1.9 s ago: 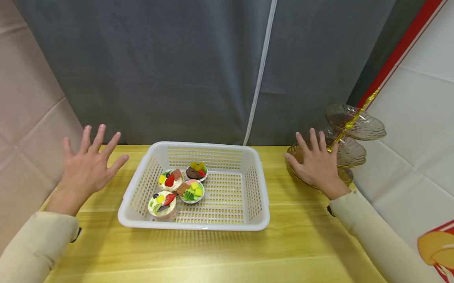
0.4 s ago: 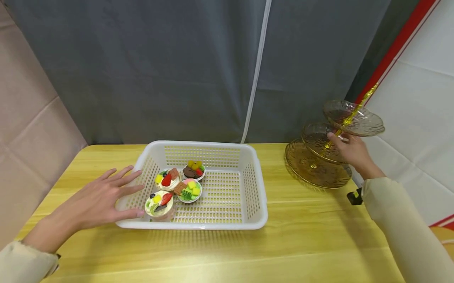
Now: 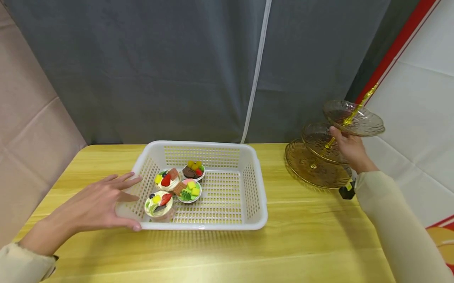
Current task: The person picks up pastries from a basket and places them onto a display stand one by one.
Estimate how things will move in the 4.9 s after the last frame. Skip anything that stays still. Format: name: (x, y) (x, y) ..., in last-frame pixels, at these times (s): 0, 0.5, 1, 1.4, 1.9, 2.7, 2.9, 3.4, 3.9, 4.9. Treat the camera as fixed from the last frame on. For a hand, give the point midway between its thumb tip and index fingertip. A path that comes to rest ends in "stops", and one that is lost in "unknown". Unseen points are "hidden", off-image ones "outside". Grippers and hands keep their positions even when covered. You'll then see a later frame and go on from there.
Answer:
three-tier amber display stand with gold rod: (328, 145) (327, 145) (323, 146) (315, 146) (306, 147) (296, 148) (294, 149) (290, 151) stops
right hand: (337, 121) (334, 126) (328, 127) (319, 128) (308, 128) (297, 128) (296, 128) (291, 131) unknown

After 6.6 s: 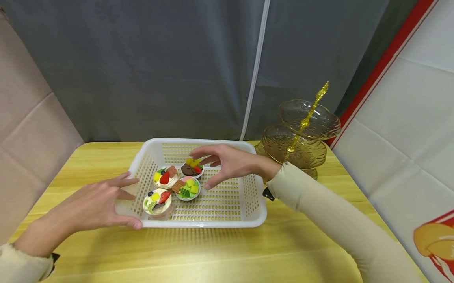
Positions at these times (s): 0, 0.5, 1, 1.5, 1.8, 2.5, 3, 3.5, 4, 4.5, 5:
green cupcake with yellow fruit and wafer: (187, 189) (187, 189) (187, 189) (187, 189) (186, 190) (185, 191) (185, 192) (185, 185) (192, 178) (208, 170) (227, 160)

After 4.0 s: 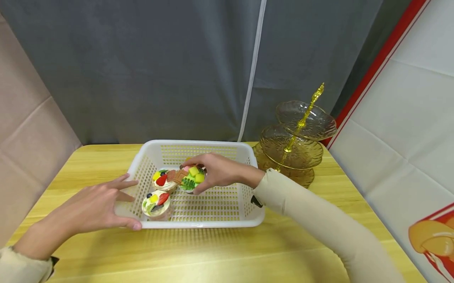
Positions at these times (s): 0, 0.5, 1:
green cupcake with yellow fruit and wafer: (191, 178) (207, 171) (225, 161)
right hand: (186, 182) (200, 174) (218, 165)

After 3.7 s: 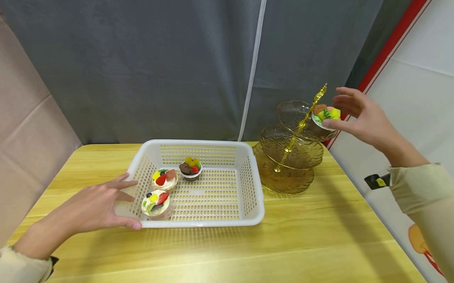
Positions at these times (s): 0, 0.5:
right hand: (333, 105) (330, 90)

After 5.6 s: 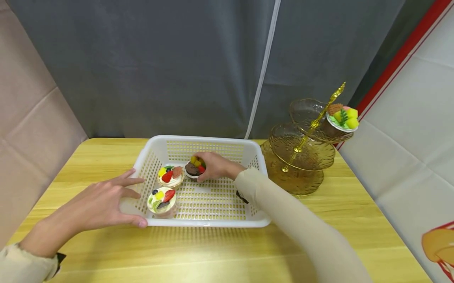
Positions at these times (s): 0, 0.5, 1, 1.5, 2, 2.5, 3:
chocolate cupcake with fruit: (195, 167) (194, 170) (192, 165) (195, 154) (207, 146) (234, 136) (268, 123)
right hand: (193, 169) (192, 173) (190, 168) (190, 155) (202, 148) (229, 137) (264, 123)

